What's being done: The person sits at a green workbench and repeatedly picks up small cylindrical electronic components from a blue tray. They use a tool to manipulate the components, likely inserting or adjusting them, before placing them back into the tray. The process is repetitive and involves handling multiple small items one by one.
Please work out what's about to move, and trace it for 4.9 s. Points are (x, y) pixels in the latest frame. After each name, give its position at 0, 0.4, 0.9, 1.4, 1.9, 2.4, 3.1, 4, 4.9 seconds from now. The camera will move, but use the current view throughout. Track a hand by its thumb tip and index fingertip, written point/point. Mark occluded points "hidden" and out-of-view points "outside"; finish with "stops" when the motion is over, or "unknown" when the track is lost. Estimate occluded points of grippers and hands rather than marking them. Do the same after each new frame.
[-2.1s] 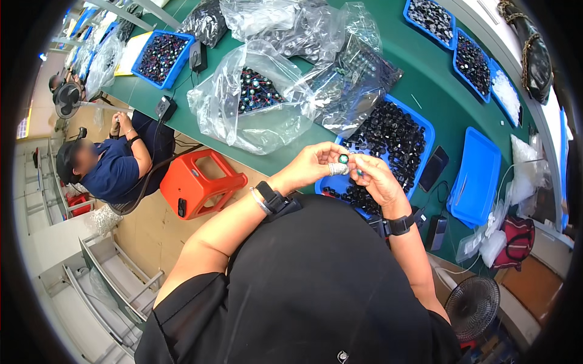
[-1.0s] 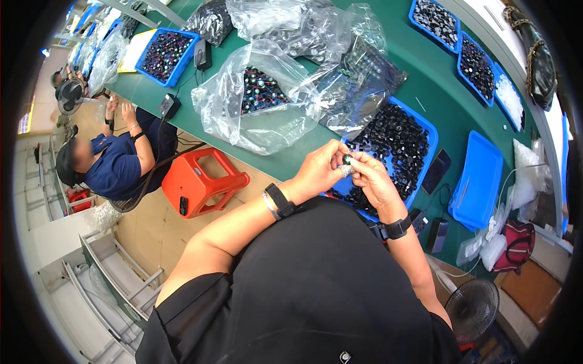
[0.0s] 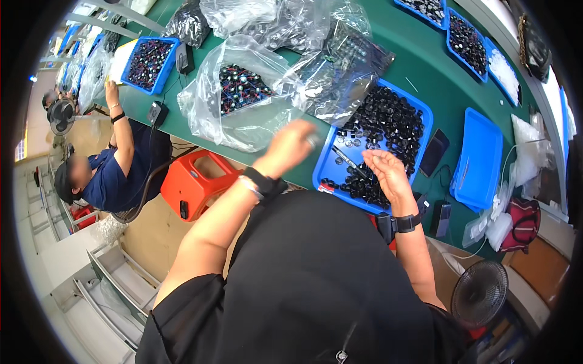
black cap with wired board: hidden hidden (367, 154) (353, 148) (357, 147) (356, 150) (357, 147) hidden hidden
left hand: (311, 143)/(311, 130) (335, 167)/(341, 156) (364, 156)/(367, 163) (346, 145)/(353, 149) (350, 155)/(356, 144) (355, 160)/(359, 144) (355, 157)/(357, 138) (308, 139)/(311, 137) (323, 144)/(328, 139)
right hand: (374, 156)/(371, 152) (371, 167)/(366, 161) (380, 148)/(383, 143) (391, 144)/(391, 138) (378, 150)/(376, 141) (365, 155)/(363, 148) (363, 151)/(366, 145) (353, 160)/(355, 157) (338, 160)/(337, 147)

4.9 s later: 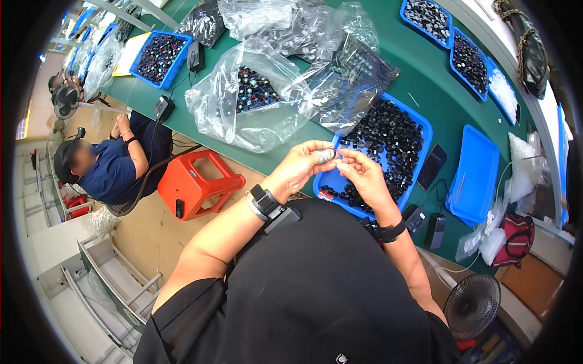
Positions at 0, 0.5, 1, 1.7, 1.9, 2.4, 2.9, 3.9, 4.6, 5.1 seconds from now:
black cap with wired board: (336, 155) (348, 161) (352, 162) (351, 163) (351, 163) (346, 166) (344, 159) (344, 159) hidden hidden
left hand: (328, 150)/(333, 146) (344, 164)/(346, 161) (348, 170)/(347, 168) (346, 169)/(351, 164) (346, 171)/(351, 165) (345, 173)/(348, 162) (344, 169)/(347, 154) (342, 167)/(348, 152) (309, 134)/(309, 122) (295, 136)/(297, 131)
right hand: (341, 166)/(340, 154) (355, 155)/(352, 153) (360, 150)/(355, 150) (359, 151)/(351, 149) (358, 151)/(352, 150) (367, 149)/(356, 145) (346, 161)/(345, 156) (353, 161)/(347, 161) (351, 159)/(344, 156) (323, 122)/(323, 117)

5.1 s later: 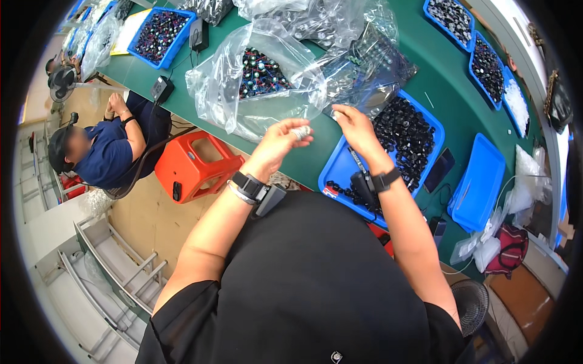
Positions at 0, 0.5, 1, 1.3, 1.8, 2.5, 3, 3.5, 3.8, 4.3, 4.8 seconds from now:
silver anti-static bag: (369, 73) (370, 74) (362, 84) (364, 88) (393, 73) (442, 111) (445, 116) (435, 111) (444, 113) (441, 122) (446, 120)
panels of green wired circuit boards: hidden hidden hidden hidden hidden (435, 119) (426, 130) (419, 130) (429, 134) (424, 135) (411, 156)
left hand: (305, 130)/(308, 123) (332, 129)/(335, 113) (330, 105)/(312, 88) (331, 109)/(328, 111) (359, 115)/(359, 111) (386, 144)/(386, 132) (383, 145)/(382, 135) (424, 100)/(415, 78) (428, 89)/(433, 91) (437, 96)/(442, 96) (443, 102)/(451, 97)
right hand: (335, 116)/(335, 110) (371, 98)/(387, 84) (394, 51)/(406, 46) (390, 50)/(395, 49) (430, 61)/(428, 56) (487, 119)/(491, 114) (489, 129)/(494, 125) (468, 125)/(473, 121) (485, 147)/(493, 139) (476, 153)/(479, 148) (481, 157)/(486, 149)

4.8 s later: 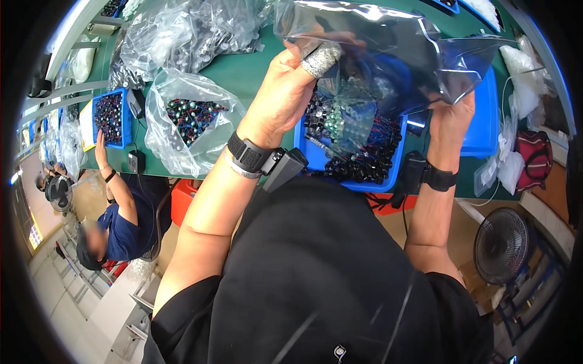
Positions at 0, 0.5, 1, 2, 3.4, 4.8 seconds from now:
silver anti-static bag: (392, 55) (404, 51) (409, 49) (269, 45) (481, 110) (481, 110)
left hand: (335, 55)/(351, 38) (341, 53)/(366, 19) (345, 62)/(361, 31) (186, 48)/(199, 36) (267, 114)/(270, 109) (327, 131)/(335, 118)
right hand: (448, 81)/(452, 67) (482, 82)/(486, 66) (461, 76)/(461, 65) (358, 134)/(359, 122) (430, 132)/(435, 129) (354, 137)/(351, 134)

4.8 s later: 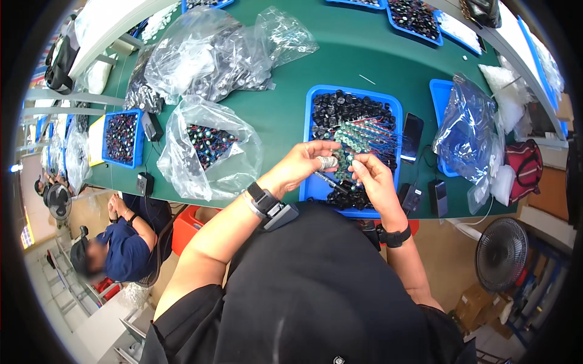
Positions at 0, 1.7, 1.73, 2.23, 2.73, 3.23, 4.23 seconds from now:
black cap with wired board: (335, 155) (295, 138) (288, 137) (196, 137) hidden hidden hidden
left hand: (332, 159)/(339, 148) (293, 134)/(295, 132) (288, 134)/(290, 133) (199, 138)/(194, 135) (318, 160)/(324, 147) (326, 159)/(327, 147) (326, 171)/(338, 154)
right hand: (356, 163)/(353, 161) (342, 166)/(340, 163) (345, 165)/(342, 161) (344, 167)/(341, 164) (338, 173)/(335, 170) (345, 165)/(339, 159) (343, 163)/(343, 161)

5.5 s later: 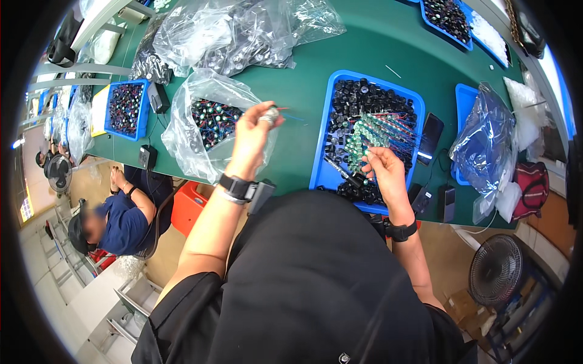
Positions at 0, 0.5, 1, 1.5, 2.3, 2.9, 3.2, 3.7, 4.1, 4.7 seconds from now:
black cap with wired board: hidden hidden hidden (347, 153) (352, 151) (350, 149) (351, 144) (322, 116) (227, 109) hidden
left hand: (272, 112)/(275, 105) (247, 117)/(242, 96) (333, 144)/(340, 139) (343, 161)/(347, 148) (349, 161)/(351, 144) (345, 156)/(350, 143) (346, 149)/(350, 138) (318, 121)/(323, 111) (228, 113)/(225, 105) (311, 134)/(311, 124)
right hand: (370, 155)/(368, 151) (368, 158)/(366, 153) (366, 162)/(364, 157) (362, 154)/(357, 150) (361, 154)/(360, 153) (357, 152)/(358, 152) (355, 149)/(355, 149) (355, 149)/(353, 147) (367, 153)/(364, 151) (372, 153)/(367, 150)

